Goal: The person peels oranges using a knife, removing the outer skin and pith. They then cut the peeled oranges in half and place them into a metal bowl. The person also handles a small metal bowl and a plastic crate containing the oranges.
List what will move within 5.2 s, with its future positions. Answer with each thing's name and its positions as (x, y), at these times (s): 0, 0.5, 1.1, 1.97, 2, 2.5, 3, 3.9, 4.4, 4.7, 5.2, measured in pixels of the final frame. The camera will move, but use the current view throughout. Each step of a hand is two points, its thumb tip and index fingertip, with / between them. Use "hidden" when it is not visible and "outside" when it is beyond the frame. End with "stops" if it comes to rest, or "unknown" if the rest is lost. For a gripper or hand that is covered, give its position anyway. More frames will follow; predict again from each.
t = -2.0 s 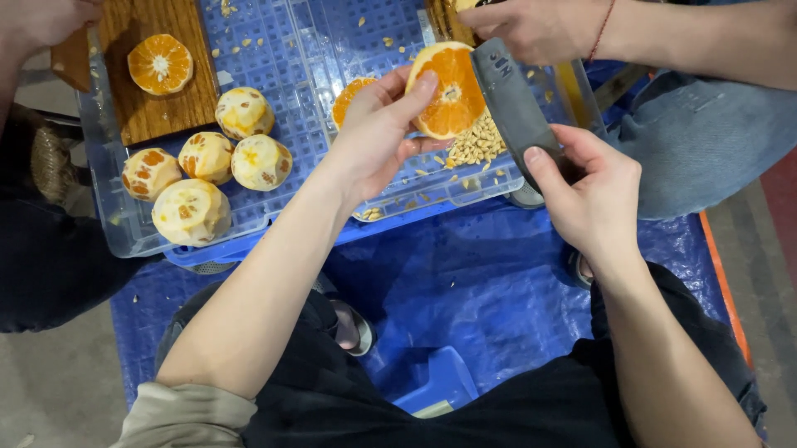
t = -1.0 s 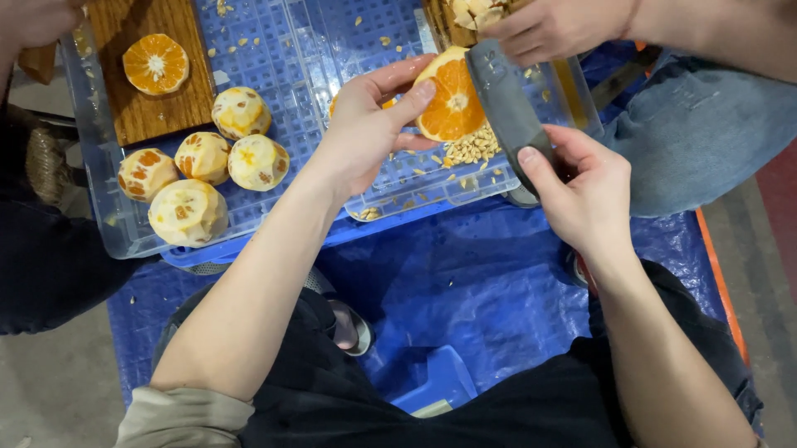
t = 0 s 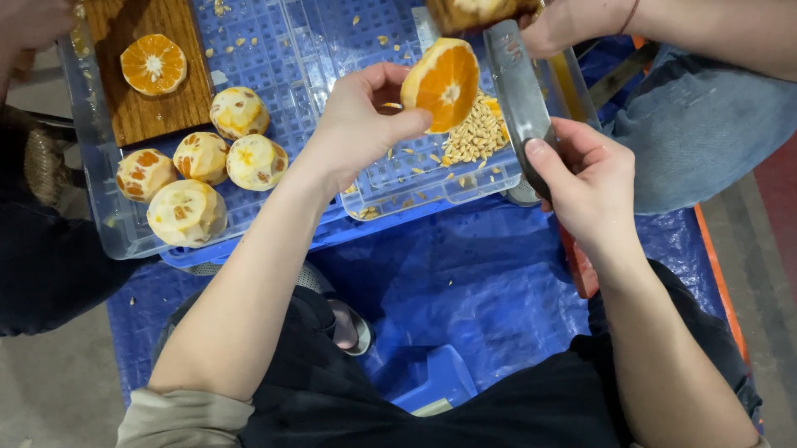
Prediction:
knife with red handle: (538, 149) (515, 166) (518, 163) (520, 162) (520, 162) (516, 161) (506, 163) (505, 165) (519, 149) stops
peeled orange slice: (442, 86) (437, 109) (439, 105) (446, 107) (446, 107) (425, 98) outside hidden hidden hidden hidden
peeled orange slice: (341, 95) (341, 95) (341, 95) (341, 95) (341, 95) (341, 95) (341, 95) (361, 142) (372, 60) (358, 33) (341, 13)
left hand: (425, 122)/(426, 84) (421, 90)/(428, 72) (417, 84)/(431, 64) (420, 89)/(430, 76) (421, 90)/(430, 75) (397, 77)/(404, 57) outside (368, 135)/(358, 91) (409, 89)/(397, 76) (410, 93)/(395, 88) (413, 91)/(395, 75)
right hand: (534, 148)/(531, 125) (514, 162)/(512, 139) (515, 159)/(509, 137) (518, 158)/(514, 135) (519, 157)/(514, 134) (514, 158)/(508, 134) (506, 169)/(511, 144) (499, 166)/(505, 144) (510, 149)/(518, 118) (500, 148)/(513, 110) (498, 132)/(512, 113)

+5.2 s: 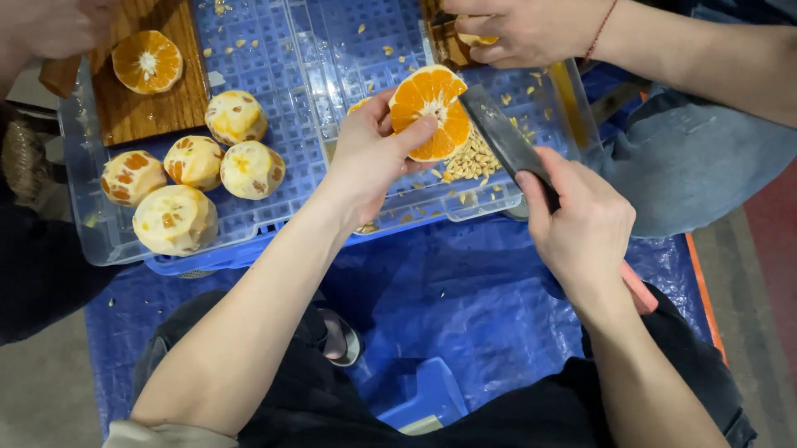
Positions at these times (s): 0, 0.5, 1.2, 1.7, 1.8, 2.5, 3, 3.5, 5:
knife with red handle: (538, 182) (540, 185) (530, 191) (538, 182) (541, 180) (543, 189) (559, 185) (551, 191) (531, 213)
peeled orange slice: (430, 113) (427, 120) (421, 121) (418, 117) (419, 115) (431, 132) (420, 133) (427, 135) (429, 117)
left hand: (433, 118)/(412, 95) (430, 122)/(411, 97) (430, 120)/(414, 95) (430, 118)/(417, 89) (430, 118)/(413, 86) (433, 135)/(426, 91) (429, 135)/(422, 88) (433, 138)/(427, 92) (415, 113)/(411, 87)
right hand: (518, 166)/(534, 147) (520, 166)/(530, 152) (521, 181)/(526, 157) (532, 181)/(537, 152) (536, 180)/(543, 153) (534, 178)/(541, 159) (547, 176)/(552, 153) (542, 178)/(547, 162) (515, 201)/(515, 178)

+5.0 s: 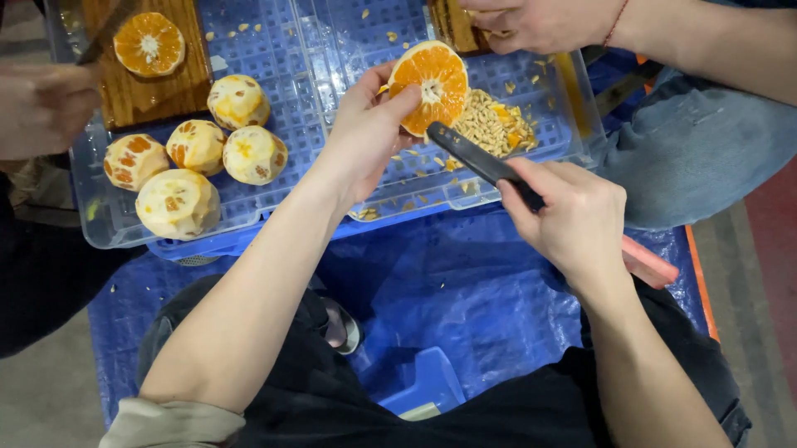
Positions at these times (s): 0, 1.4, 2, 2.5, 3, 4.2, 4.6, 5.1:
knife with red handle: (529, 195) (525, 168) (512, 179) (502, 195) (500, 203) (520, 164) (516, 169) (529, 163)
peeled orange slice: (428, 90) (432, 108) (439, 117) (432, 120) (434, 122) (433, 111) (432, 117) (436, 111)
left hand: (413, 94)/(410, 68) (421, 93)/(424, 69) (434, 114)/(432, 85) (429, 115)/(425, 90) (432, 115)/(428, 92) (422, 100)/(416, 76) (426, 104)/(424, 78) (422, 94)/(424, 77)
right hand: (514, 184)/(514, 160) (523, 169)/(532, 119) (515, 177)/(515, 130) (495, 185)/(499, 140) (493, 188)/(498, 144) (518, 164)/(529, 127) (516, 164)/(517, 127) (525, 159)/(536, 121)

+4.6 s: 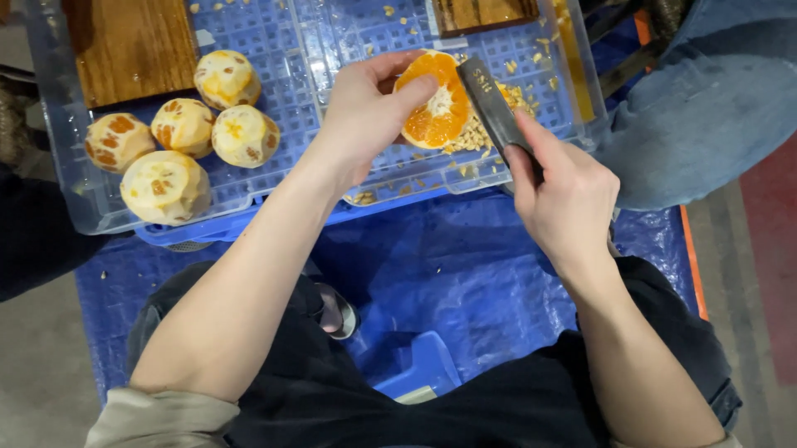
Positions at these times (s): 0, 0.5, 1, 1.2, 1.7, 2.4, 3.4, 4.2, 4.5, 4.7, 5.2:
knife with red handle: (521, 156) (533, 149) (534, 150) (530, 149) (524, 157) (526, 162) (502, 193) (526, 148) (507, 160) (506, 165) (507, 181)
peeled orange slice: (433, 100) (438, 94) (440, 100) (445, 113) (440, 87) (440, 93) (440, 100) (432, 104) (424, 105) (422, 106) (427, 112)
left hand: (427, 86)/(425, 59) (423, 75)/(425, 58) (428, 81)/(435, 57) (433, 107)/(440, 58) (416, 66)/(431, 73) (443, 96)/(437, 60) (441, 94)/(435, 68) (425, 103)/(427, 74) (429, 97)/(426, 78) stops
right hand: (520, 150)/(523, 111) (529, 145)/(542, 105) (530, 146)/(544, 104) (529, 147)/(545, 103) (519, 155)/(532, 109) (523, 158)/(528, 116) (495, 173)/(493, 136) (524, 144)/(533, 105) (506, 157)/(511, 116) (505, 163)/(509, 122) (499, 168)/(501, 126)

